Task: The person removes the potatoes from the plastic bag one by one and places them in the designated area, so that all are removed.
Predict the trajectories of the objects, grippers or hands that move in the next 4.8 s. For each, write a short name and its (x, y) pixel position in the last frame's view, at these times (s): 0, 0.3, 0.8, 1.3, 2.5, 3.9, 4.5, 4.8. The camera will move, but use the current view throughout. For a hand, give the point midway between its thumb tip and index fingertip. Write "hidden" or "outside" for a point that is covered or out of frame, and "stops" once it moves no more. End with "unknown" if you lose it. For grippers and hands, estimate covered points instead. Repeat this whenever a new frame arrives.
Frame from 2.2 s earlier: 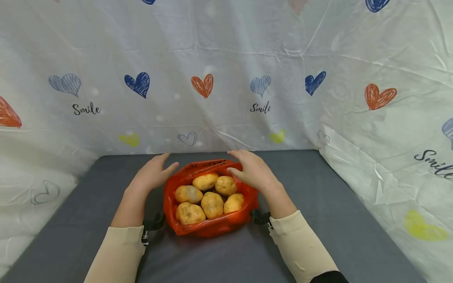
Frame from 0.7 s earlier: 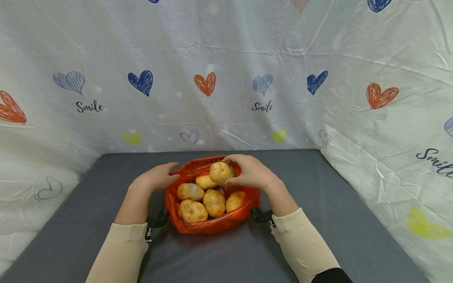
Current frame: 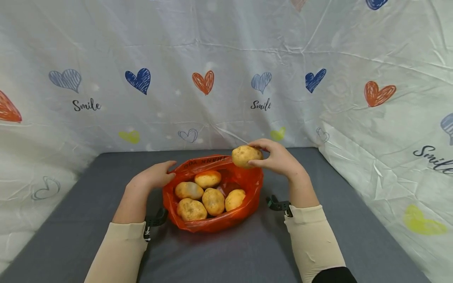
yellow potato: (246, 156) (256, 153) (269, 154) (272, 160) (272, 168) stops
yellow potato: (235, 200) (235, 200) (235, 200) (235, 200) (235, 200) (232, 201) (230, 186) (233, 174)
right hand: (246, 155) (257, 151) (270, 152) (275, 158) (267, 150) (230, 201) (224, 181) (230, 171)

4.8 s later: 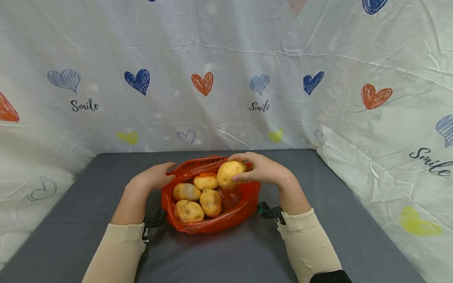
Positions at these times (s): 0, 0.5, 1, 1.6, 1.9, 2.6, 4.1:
yellow potato: (231, 175) (248, 161) (265, 156) (285, 155) (292, 158) (294, 165) (292, 168)
right hand: (228, 172) (249, 161) (269, 154) (288, 152) (296, 156) (299, 164) (300, 164)

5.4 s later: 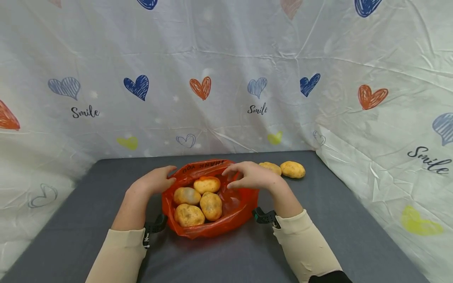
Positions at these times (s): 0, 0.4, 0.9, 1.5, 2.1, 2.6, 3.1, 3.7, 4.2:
yellow potato: (207, 185) (207, 185) (206, 185) (207, 185) (213, 184) (215, 183) (230, 176) (246, 168) (261, 165)
right hand: (224, 182) (217, 185) (212, 184) (212, 185) (216, 184) (219, 181) (235, 176) (251, 168) (266, 166)

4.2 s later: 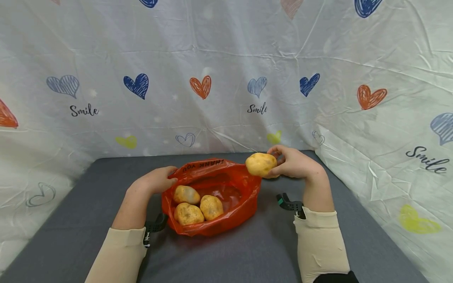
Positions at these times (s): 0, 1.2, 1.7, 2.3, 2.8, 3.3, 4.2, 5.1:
yellow potato: (261, 164) (274, 184) stops
yellow potato: (212, 208) (212, 208) (212, 208) (212, 208) (212, 208) (212, 208) (210, 208) (213, 194)
right hand: (266, 166) (282, 186) (280, 185) (277, 174) (259, 168) (228, 184) (210, 208) (215, 193)

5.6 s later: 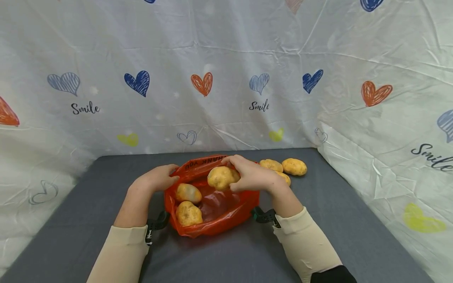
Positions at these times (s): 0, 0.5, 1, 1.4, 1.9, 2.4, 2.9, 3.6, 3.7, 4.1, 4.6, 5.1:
yellow potato: (223, 178) (239, 171) (257, 164) (272, 163) (282, 163) (292, 166) (300, 171) (303, 179) stops
right hand: (225, 176) (241, 169) (260, 162) (276, 160) (286, 160) (297, 164) (306, 170) (310, 180) (310, 180) (309, 181) (306, 180) (306, 173)

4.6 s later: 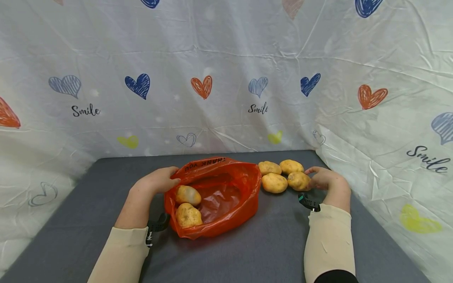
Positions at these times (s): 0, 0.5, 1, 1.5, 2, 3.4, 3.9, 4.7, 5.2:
yellow potato: (188, 215) (188, 215) (188, 215) (188, 215) (188, 215) (192, 214) (201, 209) (237, 192) (266, 181)
right hand: (305, 182) (305, 175) (276, 161) (233, 170) (208, 190) (195, 210) (203, 206) (242, 189) (272, 179)

